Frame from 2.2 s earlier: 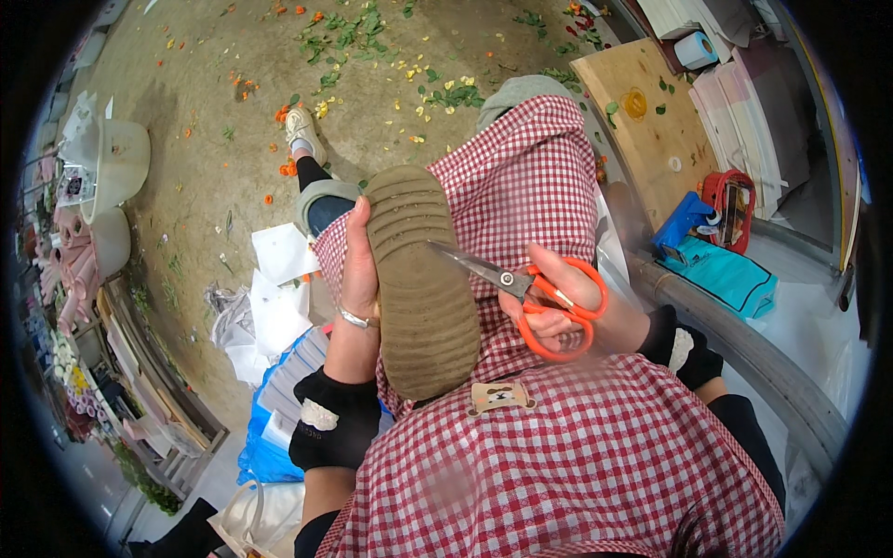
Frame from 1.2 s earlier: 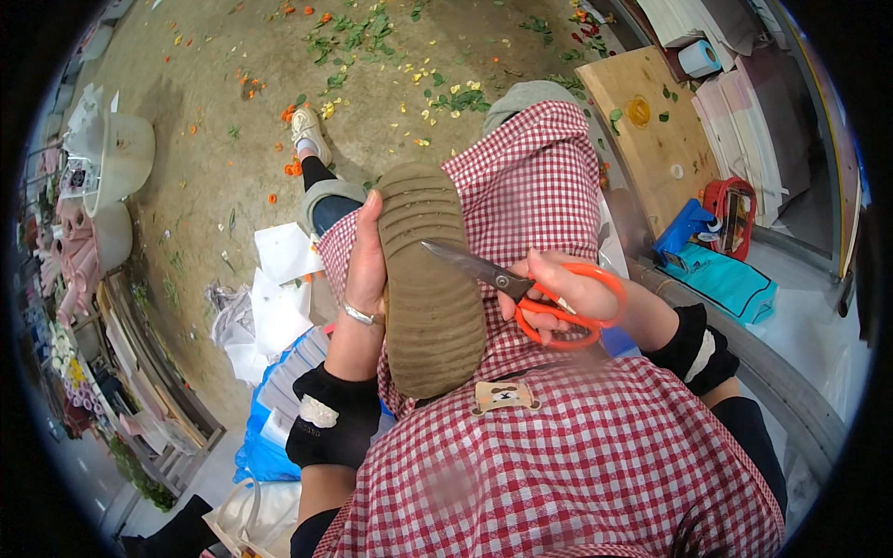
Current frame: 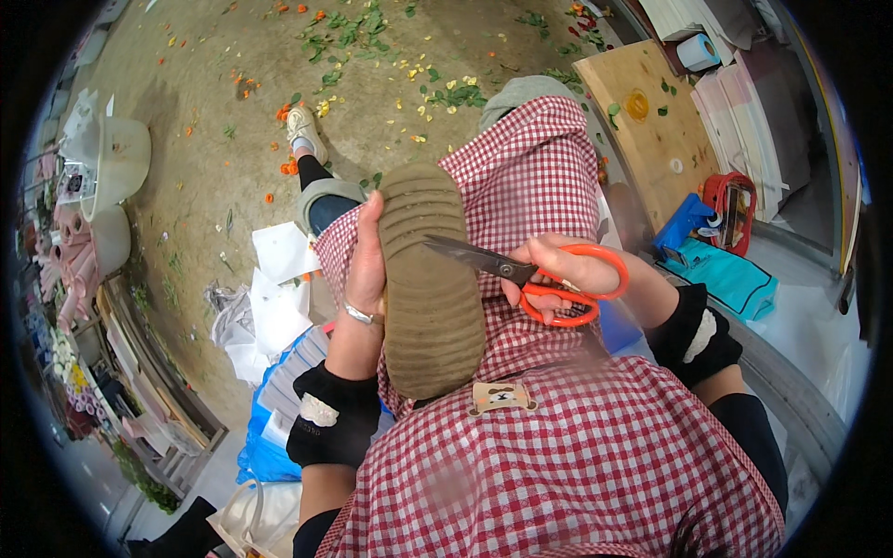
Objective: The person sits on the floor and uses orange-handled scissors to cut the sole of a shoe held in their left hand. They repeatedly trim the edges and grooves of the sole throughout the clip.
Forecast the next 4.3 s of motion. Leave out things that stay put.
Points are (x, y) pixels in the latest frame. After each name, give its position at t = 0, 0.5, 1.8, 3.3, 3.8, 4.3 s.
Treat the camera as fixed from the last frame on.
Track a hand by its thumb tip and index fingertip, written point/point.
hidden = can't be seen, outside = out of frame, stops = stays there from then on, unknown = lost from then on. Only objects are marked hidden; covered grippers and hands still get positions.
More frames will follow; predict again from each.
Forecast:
shoe with olive-brown ribbed sole: (430, 280) (433, 281) (380, 200) (389, 177) (385, 167) (377, 157)
orange-handled scissors: (533, 275) (553, 262) (454, 242) (503, 129) (472, 183) (458, 182)
left hand: (369, 189)/(424, 183) (373, 192)/(430, 188) (314, 173)/(330, 152) (304, 136)/(344, 117) (301, 133)/(344, 111) (302, 122)/(341, 102)
right hand: (530, 235)/(521, 303) (564, 213)/(536, 293) (472, 189)/(419, 241) (525, 100)/(468, 142) (488, 139)/(446, 212) (484, 139)/(427, 210)

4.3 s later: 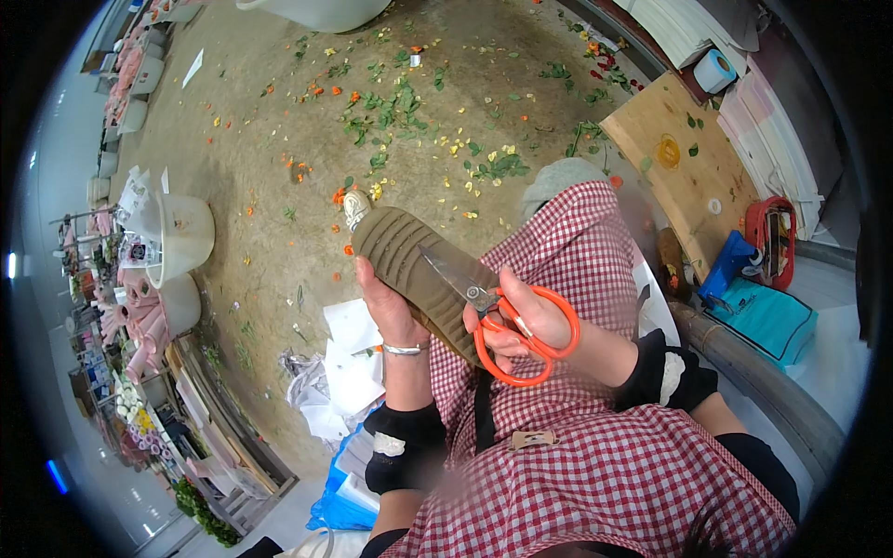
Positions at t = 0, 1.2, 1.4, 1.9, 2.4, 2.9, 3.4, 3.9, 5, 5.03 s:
shoe with olive-brown ribbed sole: (426, 279) (446, 342) (447, 338) (443, 335) (443, 329) (448, 333) (447, 333) (448, 329) (451, 341) (451, 341)
orange-handled scissors: (494, 306) (550, 348) (540, 354) (533, 366) (528, 361) (530, 354) (532, 359) (540, 346) (549, 355) (549, 355)
left hand: (355, 258)/(387, 228) (368, 304)/(411, 269) (366, 312)/(405, 273) (369, 331)/(386, 277) (362, 315)/(394, 269) (366, 311)/(404, 273) (367, 324)/(398, 277) (368, 317)/(386, 271) (370, 308)/(413, 276) (371, 309)/(414, 276)
right hand: (512, 263)/(470, 330) (559, 296)/(534, 379) (558, 304)/(523, 384) (553, 320)/(510, 393) (552, 316)/(508, 388) (549, 307)/(512, 380) (550, 314)/(515, 386) (563, 308)/(515, 365) (563, 308)/(529, 384) (563, 309)/(530, 385)

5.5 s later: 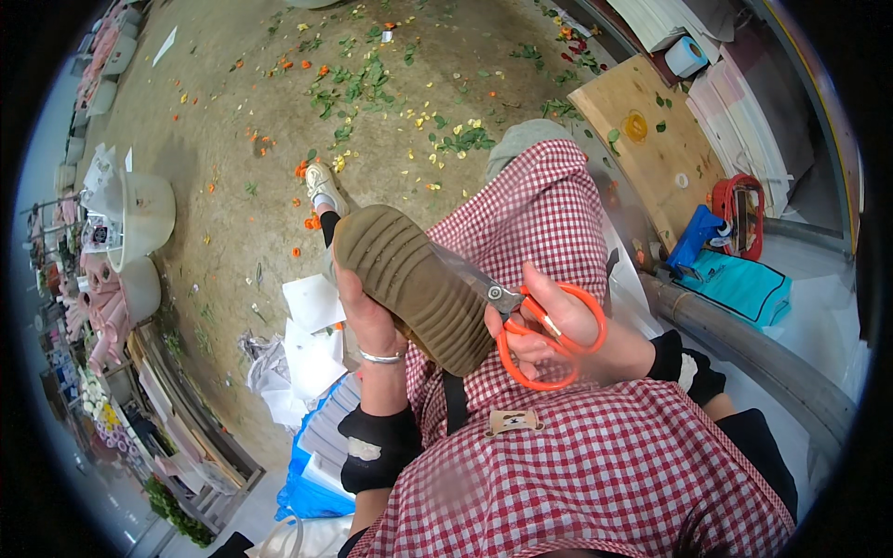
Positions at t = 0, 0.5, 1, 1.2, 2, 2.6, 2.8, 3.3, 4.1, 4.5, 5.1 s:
orange-handled scissors: (513, 304) (512, 289) (517, 300) (517, 301) (526, 285) (540, 282) (520, 308) (514, 313) (514, 320) (507, 331) (515, 312)
left hand: (339, 270)/(356, 226) (343, 257)/(366, 217) (339, 268)/(367, 224) (343, 268)/(357, 228) (335, 264)/(359, 223) (326, 269)/(364, 227) (325, 267)/(370, 224) (334, 274)/(374, 226) (338, 271)/(370, 220) (343, 265)/(367, 217) (342, 271)/(359, 222)
right hand: (532, 262)/(492, 336) (540, 247)/(486, 315) (535, 255)/(491, 328) (535, 256)/(493, 327) (552, 242)/(503, 307) (560, 236)/(513, 304) (538, 254)/(499, 340) (528, 267)/(494, 348) (524, 277)/(499, 356) (513, 304)/(494, 363) (532, 263)/(497, 347)

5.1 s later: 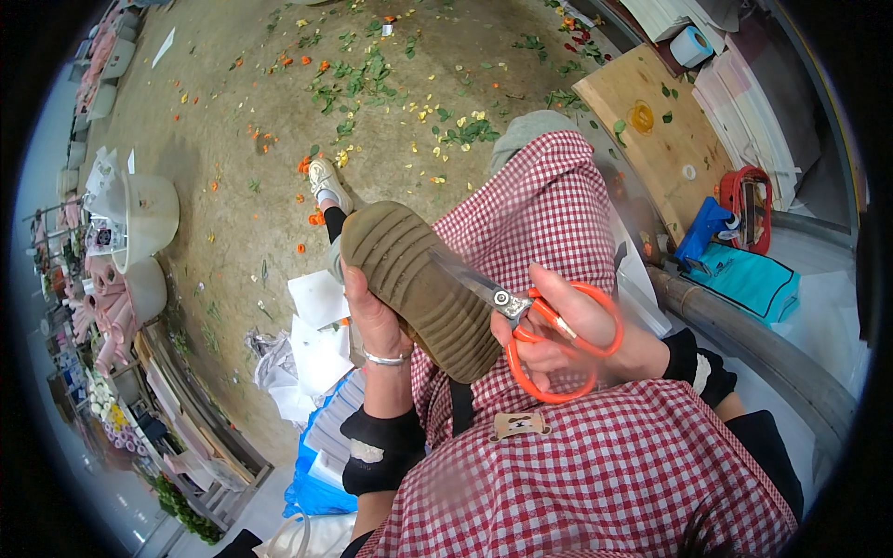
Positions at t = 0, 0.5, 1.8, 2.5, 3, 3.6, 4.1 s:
shoe with olive-brown ribbed sole: (421, 287) (418, 287) (439, 291) (426, 291) (434, 290) stops
orange-handled scissors: (522, 310) (493, 321) (522, 308) (520, 318) (543, 300) (528, 310) (537, 303)
left hand: (343, 270)/(361, 218) (347, 262)/(365, 224) (387, 254)/(384, 218) (344, 269)/(389, 228) (350, 272)/(396, 227) unknown
right hand: (539, 259)/(503, 346) (516, 279)/(465, 349) (545, 266)/(507, 337) (529, 277)/(500, 352) (546, 254)/(528, 339) (542, 266)/(510, 339) (549, 254)/(524, 339)

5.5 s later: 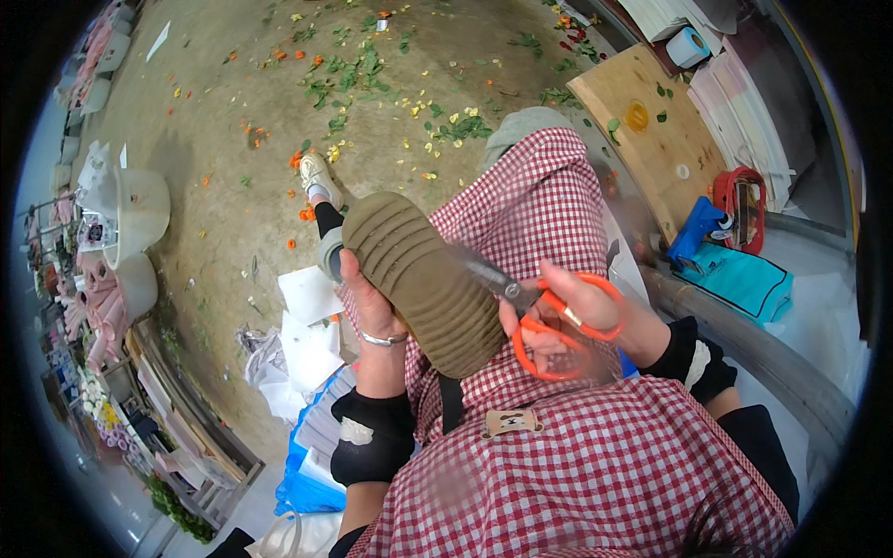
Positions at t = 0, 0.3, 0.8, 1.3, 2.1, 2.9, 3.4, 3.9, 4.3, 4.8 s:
shoe with olive-brown ribbed sole: (424, 282) (424, 281) (426, 281) (425, 283) (444, 273) (449, 276) (443, 275) stops
orange-handled scissors: (532, 299) (525, 298) (532, 297) (527, 296) (561, 212) (581, 228) (564, 228) (568, 250) (563, 249) (538, 269)
left hand: (339, 254)/(367, 201) (340, 254)/(370, 202) (341, 255)/(373, 203) (340, 253)/(373, 203) (355, 230)/(420, 193) (363, 232)/(422, 196) (348, 234)/(414, 198) (358, 231)/(415, 197) (364, 224)/(421, 195) (357, 222)/(412, 193)
right hand: (545, 254)/(509, 334) (535, 256)/(504, 333) (542, 248)/(515, 331) (532, 267)/(516, 327) (550, 189)/(564, 246) (560, 201)/(587, 259) (546, 189)/(565, 269) (562, 210)/(558, 289) (561, 205)/(558, 287) (538, 229)/(528, 304)

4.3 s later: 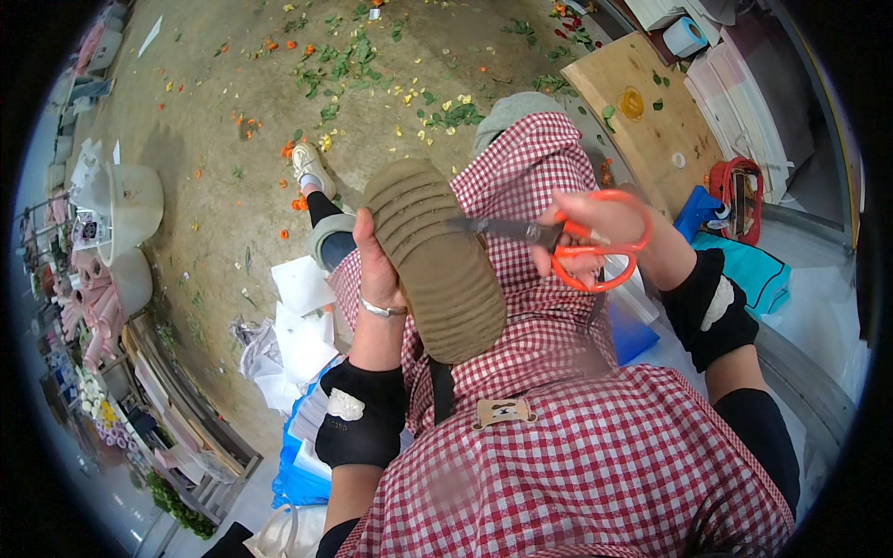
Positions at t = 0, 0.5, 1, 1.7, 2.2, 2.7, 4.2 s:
shoe with olive-brown ribbed sole: (435, 259) (428, 260) (428, 259) (427, 261) (423, 260) (407, 271) (408, 266)
orange-handled scissors: (554, 234) (529, 255) (516, 269) (518, 273) (506, 274) (511, 255) (488, 302)
left hand: (350, 211)/(409, 181) (344, 209)/(400, 179) (347, 211)/(404, 181) (347, 210)/(401, 183) (348, 208)/(394, 182) (327, 228)/(362, 201) (325, 228)/(375, 197)
right hand: (552, 189)/(550, 273) (528, 214)/(518, 291) (511, 238)/(508, 304) (514, 242)/(507, 305) (509, 241)/(500, 301) (508, 222)/(500, 280) (473, 285)/(493, 331)

